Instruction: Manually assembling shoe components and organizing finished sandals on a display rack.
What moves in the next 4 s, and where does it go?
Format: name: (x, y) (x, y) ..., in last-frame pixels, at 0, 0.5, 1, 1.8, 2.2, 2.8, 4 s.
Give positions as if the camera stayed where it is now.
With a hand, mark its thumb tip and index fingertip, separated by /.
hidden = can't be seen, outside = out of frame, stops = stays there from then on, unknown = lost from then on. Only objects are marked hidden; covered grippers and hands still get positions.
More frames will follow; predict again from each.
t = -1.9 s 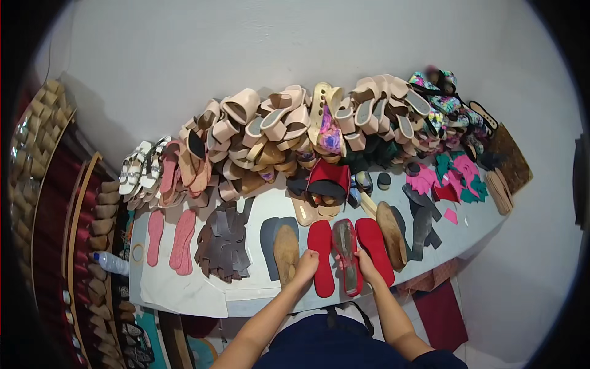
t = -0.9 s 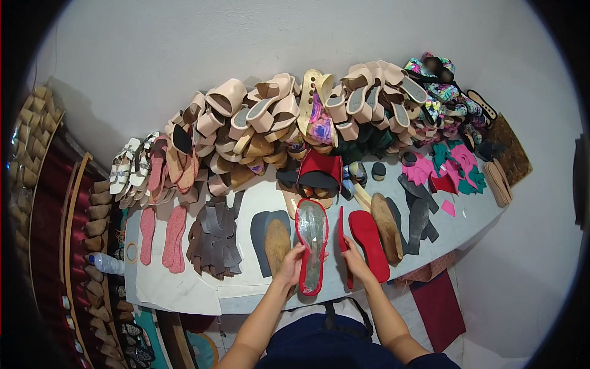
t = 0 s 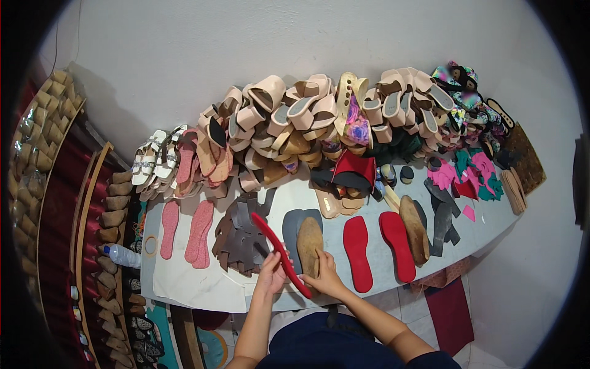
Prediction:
red insole: (281, 256) (275, 258) (287, 233) (290, 261) (295, 270) (290, 261) hidden
wooden shoe last: (310, 251) (314, 256) (296, 247) (267, 244) (272, 250) (268, 255) (288, 266)
maroon sandal strap: (355, 168) (355, 168) (355, 168) (355, 168) (355, 168) (319, 168) (293, 230)
left hand: (274, 252)/(285, 246) (267, 249)/(283, 253) (279, 240)/(307, 242) (252, 239)/(285, 243) (258, 243)/(294, 249) (257, 246)/(291, 253) (281, 255)/(310, 260)
right hand: (303, 276)/(320, 249) (321, 267)/(329, 243) (303, 268)/(316, 240) (318, 246)/(321, 234) (326, 225)/(332, 216) (326, 167)/(325, 162) (309, 227)/(311, 210)

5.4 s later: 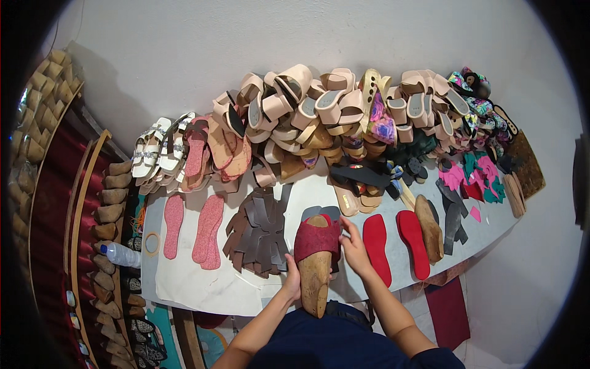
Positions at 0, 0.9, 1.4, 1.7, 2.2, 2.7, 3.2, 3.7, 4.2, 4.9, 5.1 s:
maroon sandal strap: (317, 240) (317, 246) (315, 248) (312, 248) (313, 249) (311, 248) (312, 248) (313, 248) (311, 248) (305, 249) (303, 247)
left hand: (283, 253)/(326, 259) (295, 252)/(329, 256) (281, 243)/(292, 237) (291, 244)/(295, 241) (289, 244)/(296, 243) (292, 242)/(299, 237) (295, 243)/(303, 239) (279, 254)/(290, 248) (275, 248)/(294, 242) (286, 233)/(298, 230) (281, 234)/(294, 231)
right hand: (342, 237)/(341, 218) (315, 219)/(313, 217) (310, 221)/(311, 221) (310, 221)/(310, 222) (305, 222)/(304, 222) (304, 221)/(303, 221) (304, 222)/(303, 222) (307, 221)/(306, 221) (304, 222)/(302, 222) (308, 215)/(299, 209) (321, 226)/(312, 230)

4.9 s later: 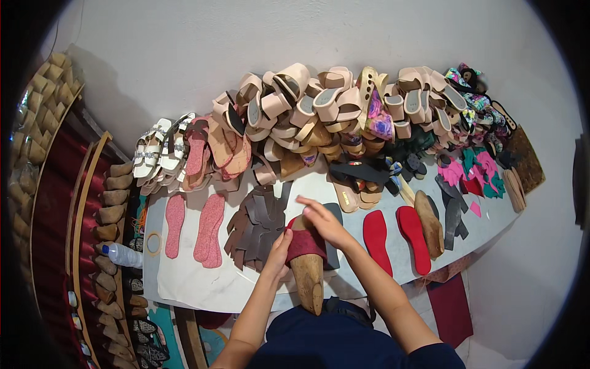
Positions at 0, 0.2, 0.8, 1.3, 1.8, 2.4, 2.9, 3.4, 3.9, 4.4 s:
maroon sandal strap: (306, 244) (304, 243) (301, 243) (299, 245) (301, 244) (294, 243) (293, 242) (290, 243) (295, 243) (285, 244)
right hand: (308, 210)/(299, 205) (321, 222)/(313, 226) (317, 225)/(317, 234) (314, 224)/(307, 235) (316, 223)/(309, 231) (316, 264)/(314, 253) (311, 262)/(308, 255) (309, 263)/(304, 257) (314, 263)/(304, 258) (312, 256)/(301, 256)

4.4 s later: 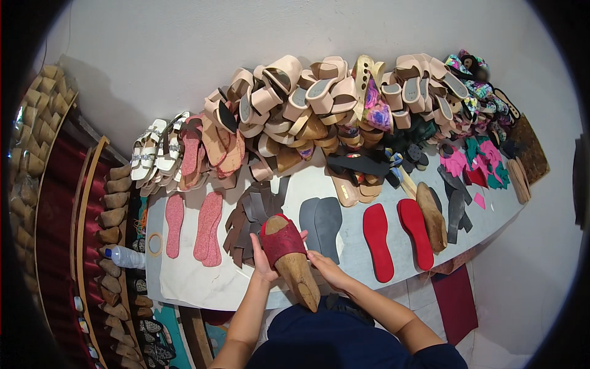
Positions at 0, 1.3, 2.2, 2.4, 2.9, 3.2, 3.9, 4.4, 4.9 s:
red insole: hidden (285, 265) (268, 230) (281, 237) (312, 234) (317, 231) (289, 243) (279, 249) (282, 247)
wooden shoe last: (293, 263) (299, 257) (336, 239) (339, 236) (341, 233) (341, 233) (339, 239) (364, 235) (365, 231)
maroon sandal strap: (282, 242) (286, 232) (257, 209) (269, 215) (309, 204) (318, 205) (271, 224) (261, 228) (264, 228)
left hand: (252, 232)/(291, 225) (262, 227)/(290, 223) (228, 205)/(259, 195) (242, 210)/(276, 201) (268, 216)/(292, 209) (313, 237)/(308, 227) (278, 237)/(302, 237) (260, 241)/(292, 239) (265, 240)/(295, 239)
right hand: (310, 253)/(299, 253) (310, 282)/(310, 255) (335, 262)/(335, 245) (340, 257)/(353, 242) (314, 254)/(312, 247) (314, 260)/(320, 242) (326, 234)/(329, 209) (356, 239)/(364, 212) (332, 230)/(339, 210)

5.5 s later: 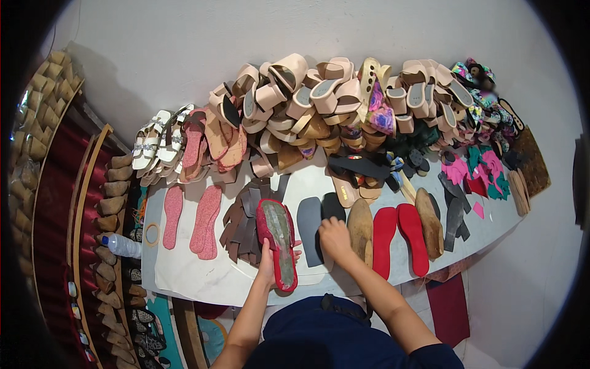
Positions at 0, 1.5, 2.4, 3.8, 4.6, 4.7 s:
red insole: (281, 246) (275, 249) (343, 241) (437, 234) (434, 227) (434, 226)
maroon sandal strap: (263, 226) (255, 228) (329, 217) (427, 211) stops
gray rubber sole: (310, 231) (308, 245) (295, 247) stops
left hand: (263, 238)/(293, 238) (254, 240)/(285, 238) (325, 231)/(355, 234) (429, 224)/(423, 216) (421, 223)/(437, 225) (420, 223)/(437, 225)
right hand: (320, 239)/(322, 225) (319, 242)/(315, 231) (376, 242)/(370, 233) (453, 200)/(457, 189) (443, 211)/(451, 199) (442, 222)/(448, 207)

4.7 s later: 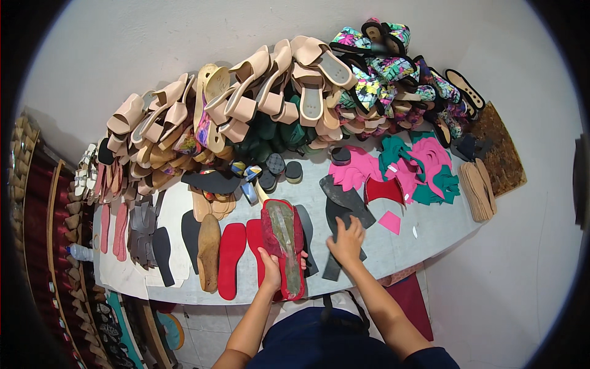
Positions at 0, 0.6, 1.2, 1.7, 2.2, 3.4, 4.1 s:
red insole: (286, 250) (289, 247) (283, 249) (277, 249) (293, 257) (304, 265) (304, 265)
maroon sandal strap: (268, 231) (270, 226) (264, 228) (255, 229) (282, 228) (293, 232) (301, 239)
black outsole: (339, 240) (354, 234) (335, 230) (331, 208) (309, 242) (314, 237) (320, 244)
left hand: (256, 246)/(300, 246) (258, 244)/(302, 241) (254, 245)/(295, 243) (246, 245)/(287, 237) (272, 245)/(297, 233) (321, 259)/(321, 246) (328, 266)/(329, 256)
right hand: (331, 237)/(340, 219) (346, 232)/(357, 214) (335, 234)/(342, 213) (348, 206)/(346, 197) (320, 233)/(318, 215) (329, 195)/(328, 176) (311, 188)/(314, 199)

